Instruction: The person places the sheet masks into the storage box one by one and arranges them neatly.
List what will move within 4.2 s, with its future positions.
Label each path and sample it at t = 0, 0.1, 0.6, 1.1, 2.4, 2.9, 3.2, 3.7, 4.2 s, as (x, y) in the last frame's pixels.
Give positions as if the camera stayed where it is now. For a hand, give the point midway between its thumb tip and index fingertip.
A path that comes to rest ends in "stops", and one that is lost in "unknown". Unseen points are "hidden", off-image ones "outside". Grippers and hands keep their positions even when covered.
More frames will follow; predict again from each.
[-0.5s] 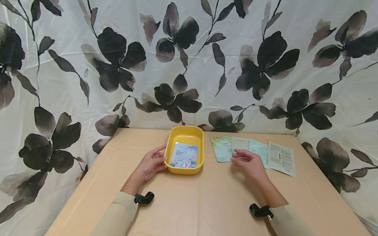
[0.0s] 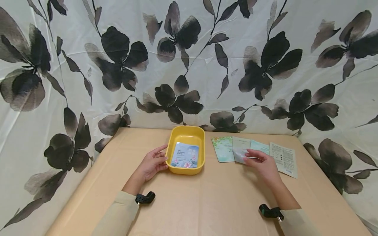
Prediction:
right hand: (245, 155) (248, 155) (260, 150) (273, 147) (288, 145) (291, 147) (292, 147) stops

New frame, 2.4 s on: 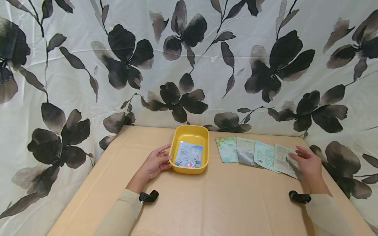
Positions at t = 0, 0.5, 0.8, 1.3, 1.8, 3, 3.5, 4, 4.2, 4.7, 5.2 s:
right hand: (295, 149) (298, 151) (300, 151) (300, 153) (299, 154) (301, 155) (299, 155) stops

